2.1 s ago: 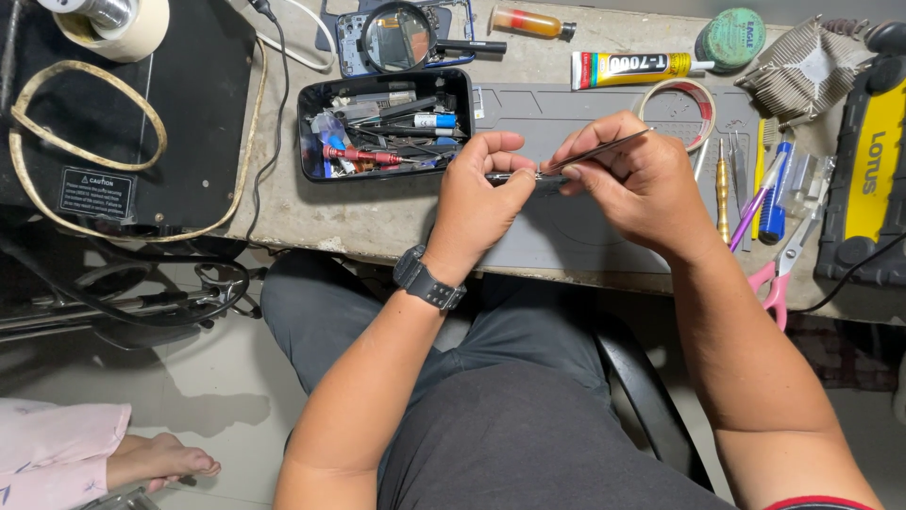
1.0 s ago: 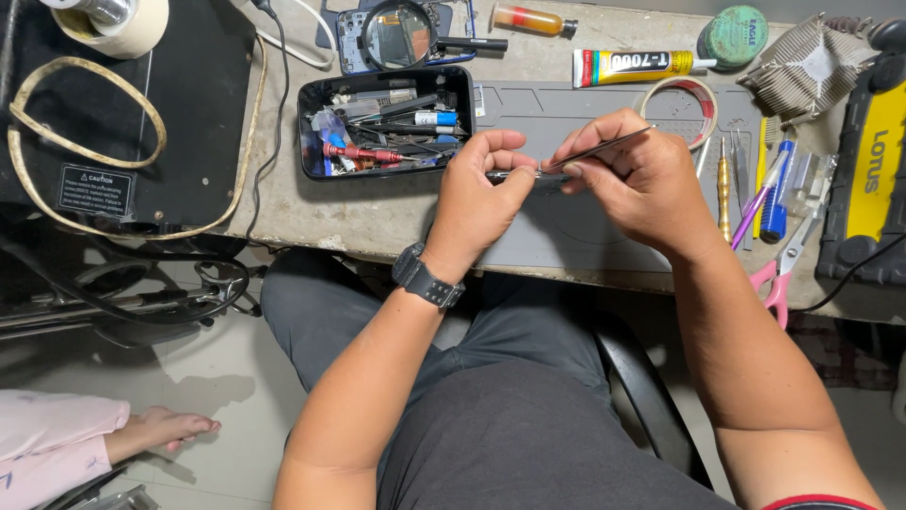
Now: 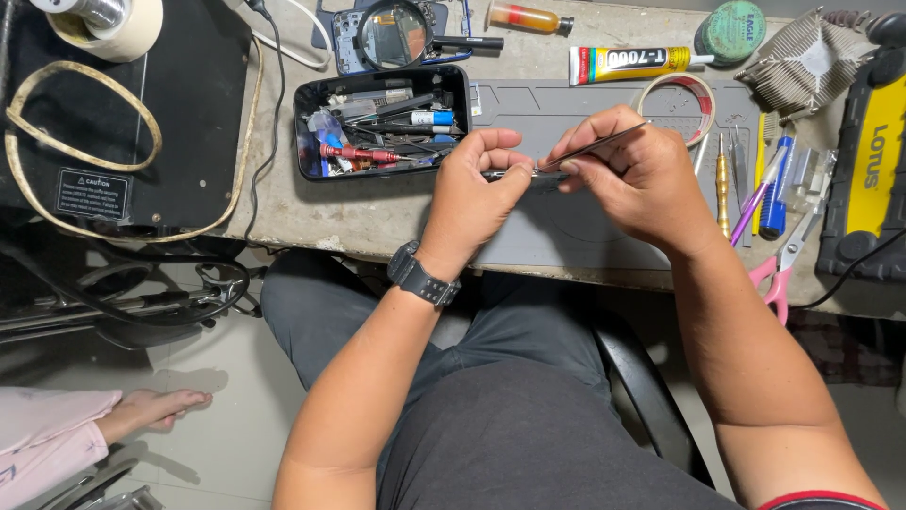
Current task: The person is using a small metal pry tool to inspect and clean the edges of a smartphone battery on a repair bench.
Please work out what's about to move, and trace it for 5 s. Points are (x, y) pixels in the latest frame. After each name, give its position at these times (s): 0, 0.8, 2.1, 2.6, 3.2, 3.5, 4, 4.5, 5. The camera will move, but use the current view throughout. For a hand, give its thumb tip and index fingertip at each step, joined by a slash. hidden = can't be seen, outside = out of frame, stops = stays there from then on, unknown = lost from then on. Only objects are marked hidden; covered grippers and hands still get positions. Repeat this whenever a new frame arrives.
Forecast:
thin metal pry tool: (593, 144) (593, 146) (595, 147) (610, 157) (604, 166) stops
right hand: (560, 163)/(568, 151) (559, 163)/(567, 150) (561, 166)/(571, 152) (579, 164)/(601, 148) (573, 170)/(595, 156) (570, 168)/(591, 156) stops

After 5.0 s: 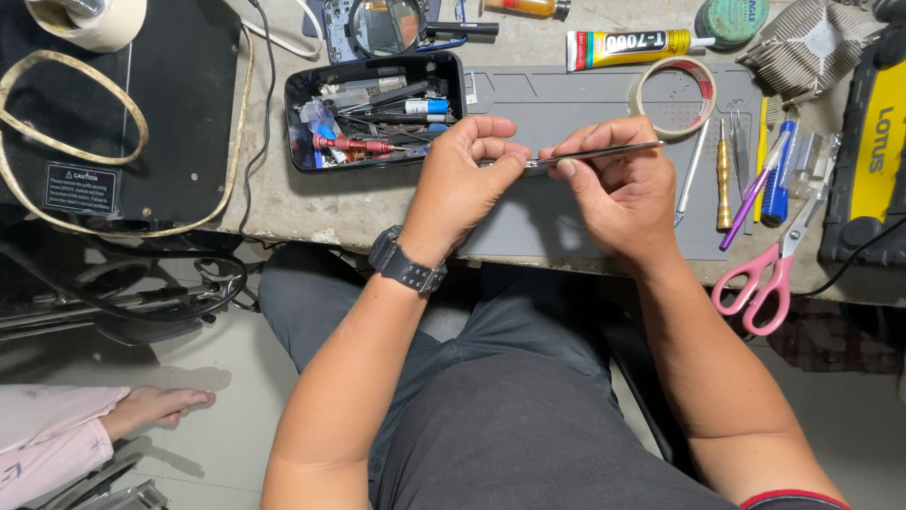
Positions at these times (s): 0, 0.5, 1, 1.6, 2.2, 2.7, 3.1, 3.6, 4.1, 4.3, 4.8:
thin metal pry tool: (597, 153) (599, 156) (600, 164) (603, 170) (603, 173) (603, 172) (601, 169) stops
right hand: (564, 158)/(585, 146) (566, 164)/(588, 150) (564, 171)/(587, 160) (567, 174)/(590, 163) (568, 178)/(590, 167) (565, 179)/(588, 169) (563, 176)/(586, 165) stops

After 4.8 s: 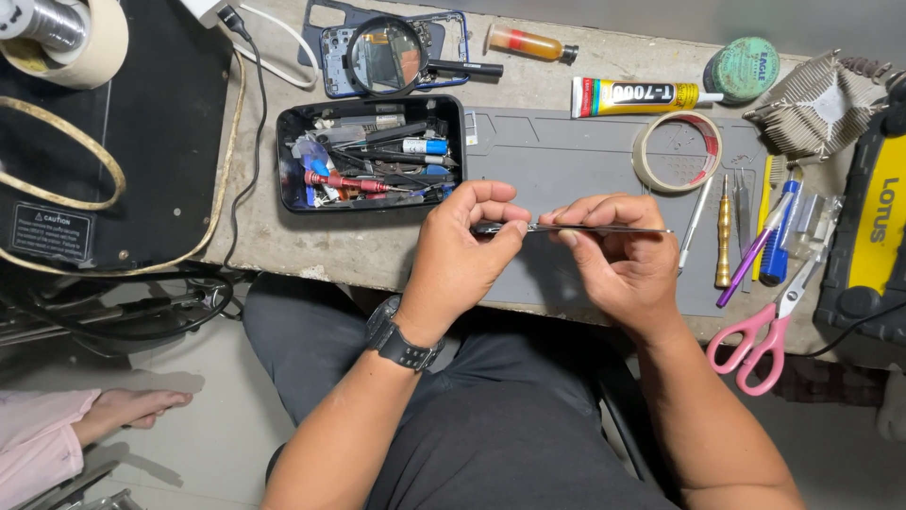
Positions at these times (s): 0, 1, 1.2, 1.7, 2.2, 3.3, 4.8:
thin metal pry tool: (603, 229) (603, 226) (603, 227) (602, 222) (609, 201) (621, 201) (611, 162)
right hand: (563, 233)/(589, 225) (567, 231)/(592, 220) (566, 230)/(591, 220) (569, 225)/(595, 214) (570, 210)/(603, 189) (578, 202)/(614, 196) (575, 158)/(594, 152)

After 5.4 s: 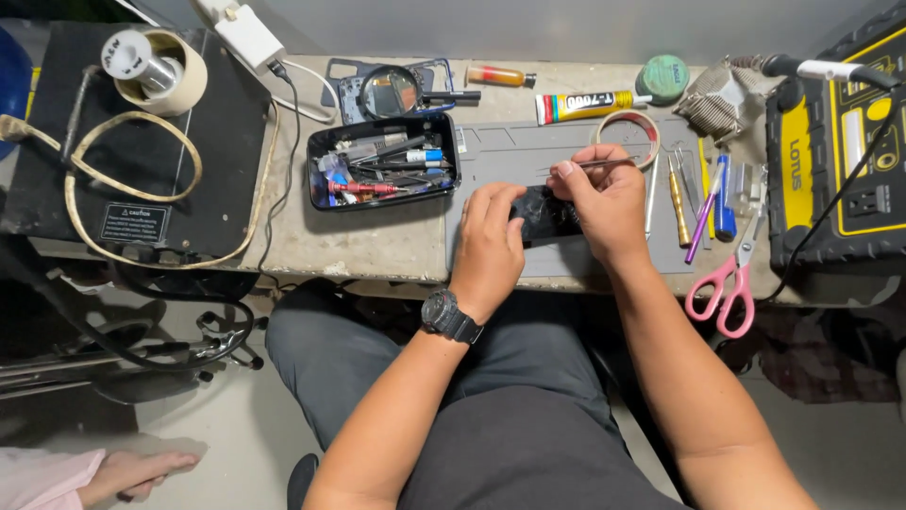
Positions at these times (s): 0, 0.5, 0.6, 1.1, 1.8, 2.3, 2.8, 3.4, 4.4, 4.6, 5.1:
black smartphone: (541, 215) (544, 208) (547, 217) (532, 199) (529, 197) (529, 196) (537, 192) (545, 183) stops
thin metal pry tool: (589, 164) (589, 151) (592, 144) (570, 133) (565, 141) (564, 142) (573, 130) (686, 167) (618, 211) (617, 209) (705, 190)
left hand: (515, 217)/(522, 188) (513, 209)/(505, 181) (512, 204)/(504, 181) (505, 190)/(501, 176) (513, 174)/(516, 169) (512, 173)/(515, 169) (519, 187)/(513, 170) (514, 187)/(497, 167) stops
right hand: (564, 161)/(575, 158) (565, 152)/(578, 147) (564, 152)/(575, 146) (543, 143)/(553, 139) (541, 153)/(553, 141) (540, 152)/(552, 141) (544, 130)/(555, 129) (668, 160)/(665, 157) (593, 215)/(598, 204) (603, 216)/(605, 205) (695, 182)/(699, 180)

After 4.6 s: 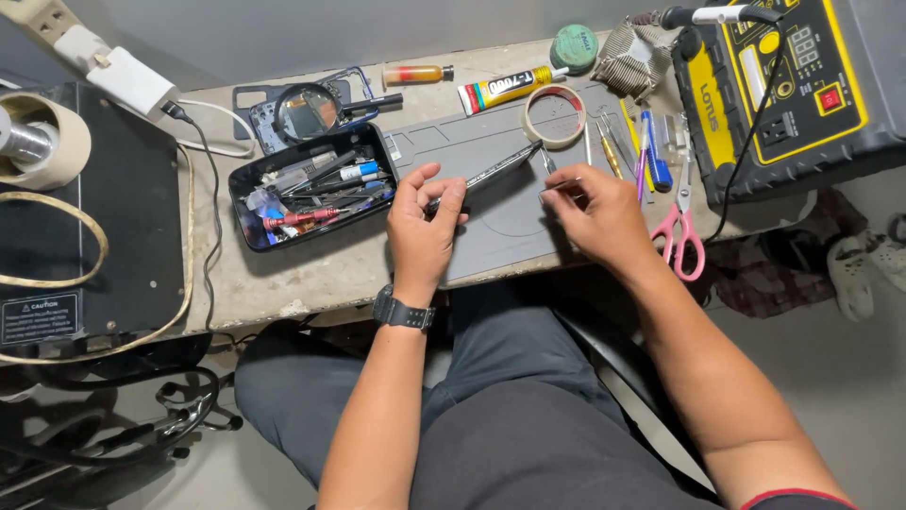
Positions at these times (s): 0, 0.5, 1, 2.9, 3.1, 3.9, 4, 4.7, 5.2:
black smartphone: (491, 173) (492, 177) (492, 171) (487, 170) (483, 170) (488, 180) (493, 178) (479, 181) (468, 180)
thin metal pry tool: (563, 184) (640, 150) (629, 203) (588, 187) stops
metal tweezers: (549, 166) (549, 166) (549, 166) (549, 166) (549, 166) (555, 172) (555, 170) (497, 162) (473, 171)
right hand: (551, 194)/(551, 183) (630, 144)/(633, 141) (618, 189)/(630, 194) unknown

